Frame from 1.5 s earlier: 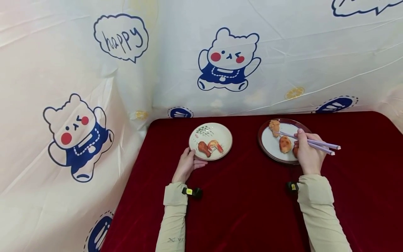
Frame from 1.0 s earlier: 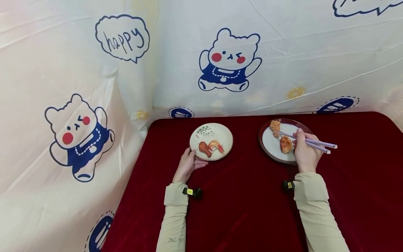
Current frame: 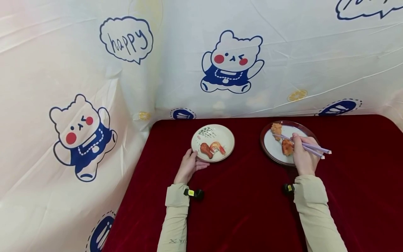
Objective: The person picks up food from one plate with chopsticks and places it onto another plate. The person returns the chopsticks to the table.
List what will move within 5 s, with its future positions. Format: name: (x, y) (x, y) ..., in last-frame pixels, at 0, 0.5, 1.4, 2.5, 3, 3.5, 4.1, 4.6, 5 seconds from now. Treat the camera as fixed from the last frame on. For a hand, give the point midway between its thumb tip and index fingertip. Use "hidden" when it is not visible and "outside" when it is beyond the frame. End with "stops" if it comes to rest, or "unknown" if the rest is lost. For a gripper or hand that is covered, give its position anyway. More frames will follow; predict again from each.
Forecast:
purple chopsticks: (303, 144) (309, 149) (313, 151) (306, 150) (308, 150) (309, 150) (311, 150) (315, 149) (315, 149)
right hand: (290, 134) (295, 139) (300, 140) (293, 139) (296, 139) (297, 139) (299, 139) (303, 138) (302, 138)

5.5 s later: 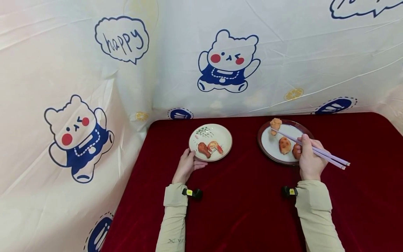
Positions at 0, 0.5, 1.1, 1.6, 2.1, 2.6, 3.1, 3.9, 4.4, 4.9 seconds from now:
purple chopsticks: (309, 147) (306, 146) (293, 147) (282, 148) (271, 150) (266, 152) (255, 150) (245, 150) stops
pale breaded drumstick: (275, 125) (271, 125) (259, 126) (248, 129) (238, 132) (234, 134) (226, 135) (220, 140) stops
right hand: (297, 135) (292, 135) (280, 136) (268, 139) (257, 141) (251, 144) (241, 143) (232, 146) stops

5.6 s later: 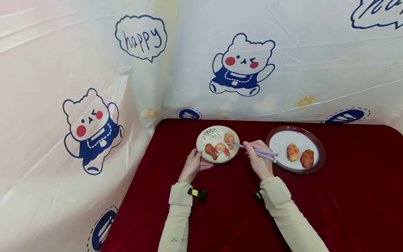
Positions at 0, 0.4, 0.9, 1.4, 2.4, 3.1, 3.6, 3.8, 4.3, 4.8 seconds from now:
purple chopsticks: (252, 150) (251, 150) (251, 150) (252, 150) (268, 152) (323, 157) (346, 162) (348, 163) (347, 164) (338, 164)
right hand: (238, 144) (238, 145) (238, 144) (238, 144) (252, 143) (308, 144) (332, 147) (334, 149) (335, 151) (329, 151)

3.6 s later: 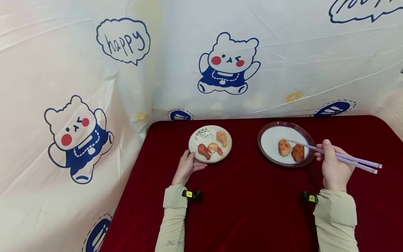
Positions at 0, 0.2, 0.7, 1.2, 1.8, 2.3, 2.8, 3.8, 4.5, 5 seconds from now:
purple chopsticks: (332, 154) (334, 155) (334, 157) (326, 156) (310, 156) (302, 156) (315, 154) (318, 155) stops
golden chicken wing: (285, 147) (285, 147) (284, 147) (283, 146) (276, 146) (273, 145) (279, 146) stops
right hand: (319, 141) (321, 142) (322, 144) (316, 145) (291, 147) (284, 147) (299, 144) (304, 143) stops

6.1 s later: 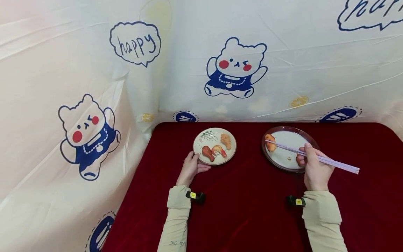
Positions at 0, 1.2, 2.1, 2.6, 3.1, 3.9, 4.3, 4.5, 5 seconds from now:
purple chopsticks: (312, 155) (264, 146) (246, 146) (242, 151) (240, 152) (236, 152) (238, 152) (240, 153) (246, 152)
golden chicken wing: (270, 143) (229, 140) (213, 154) (214, 154) (214, 153) stops
right hand: (299, 145) (255, 137) (233, 138) (226, 146) (222, 147) (217, 148) (218, 149) (221, 150) (231, 146)

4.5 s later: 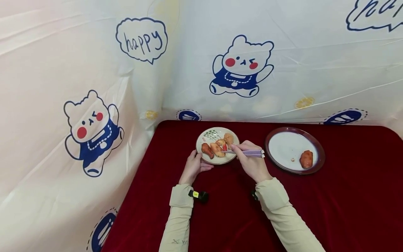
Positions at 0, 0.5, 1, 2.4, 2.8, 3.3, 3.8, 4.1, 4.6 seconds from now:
purple chopsticks: (244, 153) (251, 152) (306, 154) (357, 159) (357, 162) (351, 161) (337, 161) (339, 158) (351, 161)
dark brown chicken wing: (307, 160) (307, 160) (307, 160) (307, 160) (307, 155) (305, 155) (297, 158) (297, 159) (298, 154)
right hand: (226, 149) (236, 145) (288, 144) (339, 146) (343, 148) (331, 148) (314, 151) (322, 147) (340, 148)

